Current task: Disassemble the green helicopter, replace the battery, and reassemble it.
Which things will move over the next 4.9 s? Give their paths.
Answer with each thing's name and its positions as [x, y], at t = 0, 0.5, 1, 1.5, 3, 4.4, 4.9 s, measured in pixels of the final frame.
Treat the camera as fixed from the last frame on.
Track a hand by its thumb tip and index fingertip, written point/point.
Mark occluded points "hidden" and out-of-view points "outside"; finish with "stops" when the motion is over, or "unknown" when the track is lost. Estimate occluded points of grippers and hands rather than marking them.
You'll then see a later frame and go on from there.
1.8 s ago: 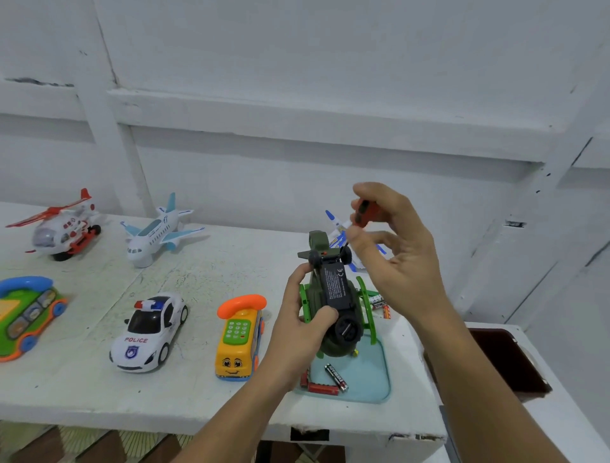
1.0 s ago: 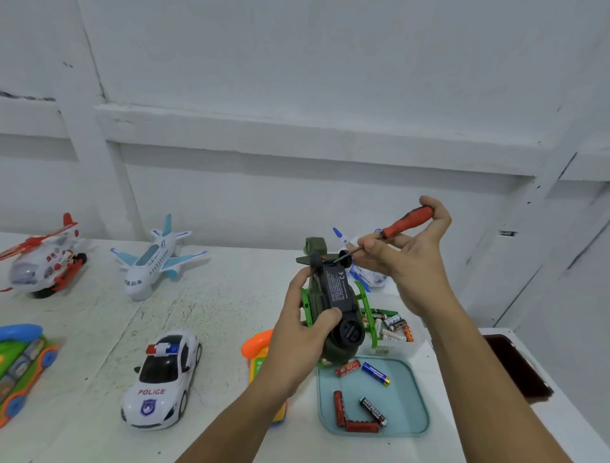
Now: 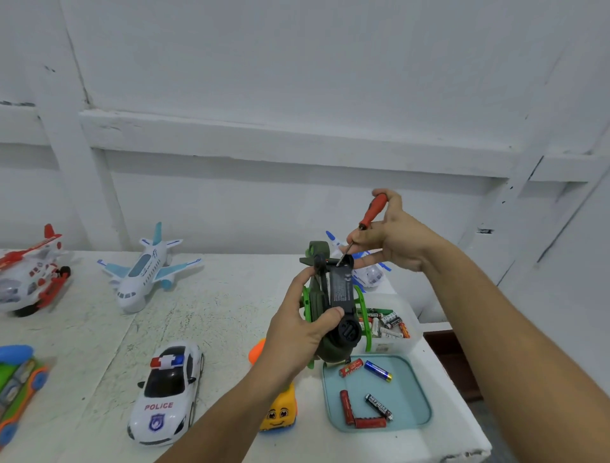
green toy helicopter: [334, 305] [330, 294] [344, 281] [344, 277] [358, 294] [344, 271] [344, 271]
red-handled screwdriver: [366, 221] [373, 224] [390, 220] [362, 249] [447, 365] [400, 224] [415, 261]
black battery cover: [341, 287] [339, 279] [333, 269] [333, 266] [430, 388] [437, 381] [437, 381]
left hand: [339, 305]/[320, 264] [335, 280]/[322, 257] [347, 269]/[334, 251] [348, 267]/[331, 246] [350, 282]/[342, 260] [337, 266]/[332, 256] [336, 262]/[331, 256]
right hand: [352, 241]/[367, 190] [359, 239]/[379, 196] [378, 218]/[399, 198] [342, 255]/[349, 256] [424, 374]/[452, 380] [389, 225]/[382, 226] [401, 256]/[397, 251]

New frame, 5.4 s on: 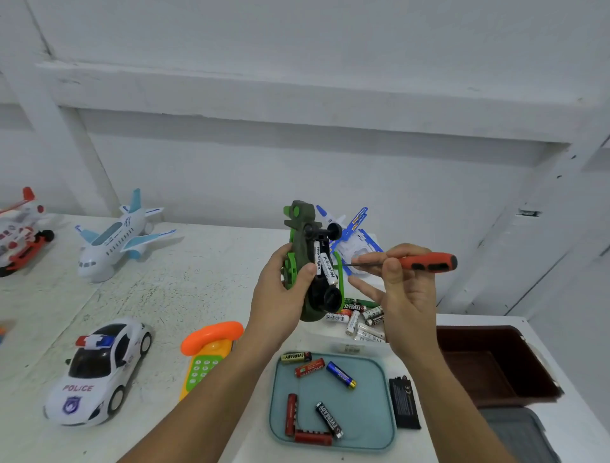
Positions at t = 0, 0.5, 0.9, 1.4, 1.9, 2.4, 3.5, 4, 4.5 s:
green toy helicopter: [313, 263] [317, 265] [322, 266] [321, 267] [320, 265] [322, 268] stops
red-handled screwdriver: [405, 263] [372, 276] [388, 270] [382, 270] [397, 272] [392, 225] [399, 225] [390, 232] [371, 238]
white battery: [328, 268] [330, 273] [340, 280] [336, 287] [329, 330] stops
white battery: [317, 258] [317, 258] [317, 258] [317, 258] [317, 258] [317, 258] [340, 276] [372, 336] [372, 336]
left hand: [310, 261]/[302, 243] [319, 270]/[301, 243] [324, 273]/[306, 244] [324, 272]/[308, 245] [319, 267]/[304, 244] [316, 262]/[311, 246] [321, 269]/[311, 247] [322, 263]/[316, 247] [314, 261]/[313, 248]
right hand: [389, 253]/[385, 253] [352, 269]/[351, 269] [370, 258]/[367, 261] [365, 263]/[360, 259] [378, 263]/[375, 264] [364, 224]/[380, 220] [378, 233]/[389, 228] [361, 227]/[369, 229] [347, 233]/[354, 231]

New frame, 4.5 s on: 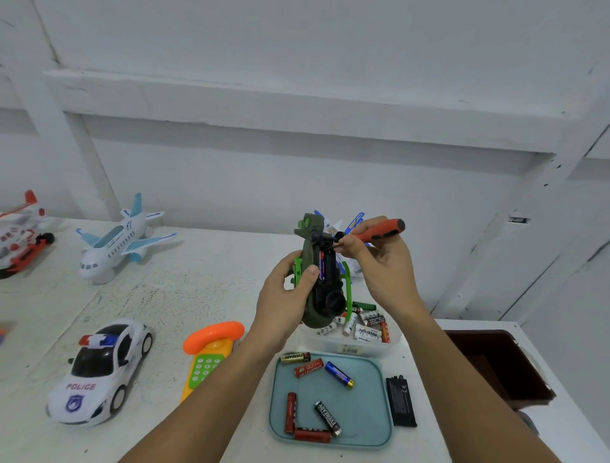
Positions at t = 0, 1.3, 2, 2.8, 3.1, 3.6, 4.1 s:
green toy helicopter: [319, 273] [321, 269] [239, 240] [181, 266] [187, 278] [196, 297] [192, 320]
red-handled screwdriver: [369, 233] [382, 245] [279, 292] [171, 335] [171, 335] [171, 335] hidden
red battery: [291, 412] [291, 412] [291, 412] [291, 412] [291, 412] [286, 407] [181, 288]
left hand: [313, 262]/[312, 250] [318, 266]/[309, 247] [221, 230]/[228, 224] [156, 255]/[171, 247] [166, 265]/[179, 254] [177, 289]/[186, 271] [169, 313]/[171, 284]
right hand: [345, 234]/[351, 233] [359, 244]/[361, 247] [285, 306]/[294, 298] [258, 327]/[268, 312] [277, 349]/[282, 342] [281, 407]/[280, 393] [186, 287]/[188, 268]

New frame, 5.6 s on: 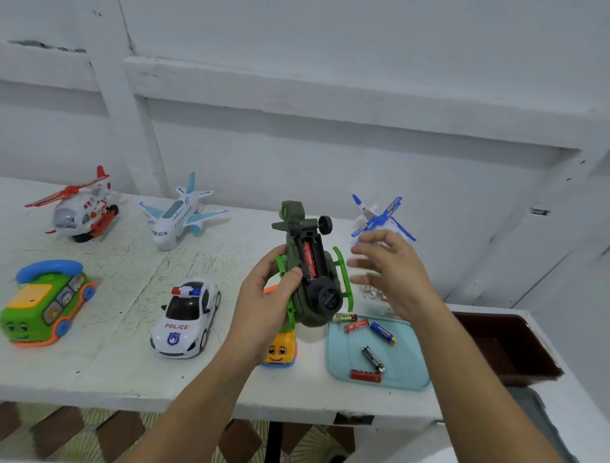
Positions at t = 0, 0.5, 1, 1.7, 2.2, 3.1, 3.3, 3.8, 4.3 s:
green toy helicopter: [309, 269] [324, 276] [329, 283] [331, 286] [329, 282] [321, 282] [324, 283] [331, 283] [329, 284]
red battery: [365, 376] [364, 377] [403, 270] [338, 275] [332, 262] [389, 298] stops
orange-red battery: [356, 327] [356, 327] [356, 327] [356, 327] [356, 327] [369, 305] [373, 299] [348, 272] [338, 268]
left hand: [295, 267]/[297, 243] [308, 274]/[310, 251] [318, 280]/[321, 257] [323, 285]/[325, 258] [320, 279]/[327, 256] [311, 277]/[314, 258] [313, 280]/[316, 259] [323, 279]/[327, 256] [321, 280]/[325, 258]
right hand: [356, 248]/[358, 242] [365, 371]/[358, 365] [402, 272]/[399, 265] [339, 272]/[328, 256] [335, 274]/[325, 267] [357, 321]/[357, 322] [380, 294]/[379, 281] [345, 280]/[343, 274] [340, 277]/[334, 269]

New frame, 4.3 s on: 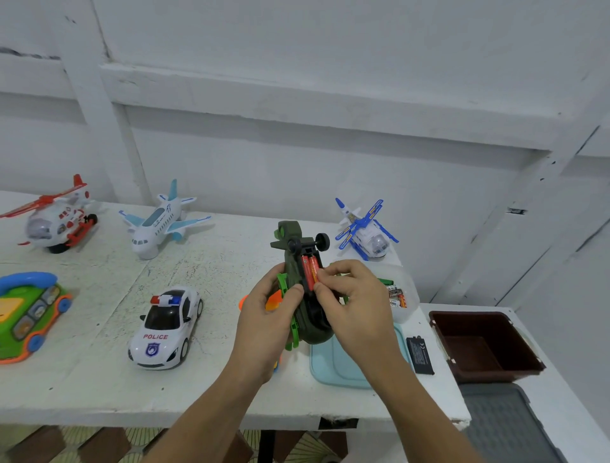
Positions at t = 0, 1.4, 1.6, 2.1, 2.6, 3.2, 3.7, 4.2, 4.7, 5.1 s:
green toy helicopter: [307, 286] [360, 309] [361, 311] [360, 315] [355, 315] [356, 314] [356, 315] [359, 318] stops
black battery cover: [419, 355] [433, 335] [429, 290] [376, 288] [365, 291] [364, 292] [366, 293] stops
orange-red battery: [315, 270] [376, 303] [376, 303] [376, 303] hidden hidden hidden hidden hidden hidden
left hand: [299, 282]/[302, 261] [350, 304]/[346, 281] [350, 307]/[348, 286] [344, 308]/[344, 288] [342, 307]/[343, 287] [341, 306]/[342, 286] [343, 307]/[344, 287] [344, 308]/[347, 290] stops
right hand: [319, 279]/[312, 271] [438, 332]/[442, 321] [434, 286]/[441, 273] [377, 280]/[380, 263] [368, 282]/[368, 267] [368, 281]/[362, 267] [369, 283]/[364, 268] [373, 279]/[371, 267] [372, 283]/[367, 271] [370, 286]/[368, 271]

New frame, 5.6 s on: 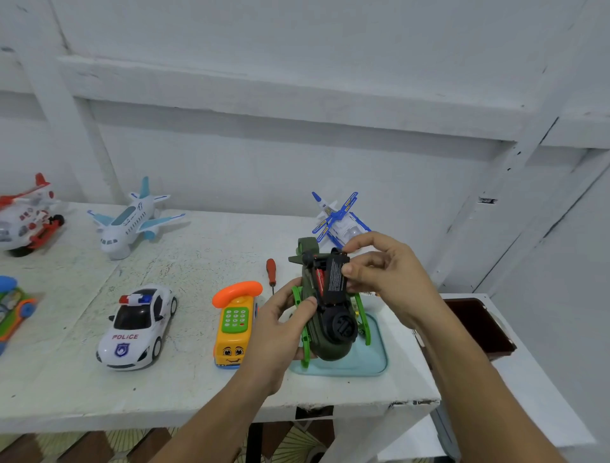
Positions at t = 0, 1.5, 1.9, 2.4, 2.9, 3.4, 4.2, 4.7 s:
left hand: [314, 297]/[313, 276] [321, 300]/[326, 285] [321, 301]/[324, 284] [320, 300]/[318, 275] [316, 296]/[311, 269] [318, 300]/[313, 274] [315, 295]/[320, 281] [324, 288]/[318, 277]
right hand: [343, 270]/[343, 255] [335, 294]/[327, 266] [335, 295]/[325, 263] [337, 299]/[342, 269] [337, 289]/[341, 263] [336, 286]/[338, 263] [337, 285]/[338, 272] [329, 286]/[340, 282]

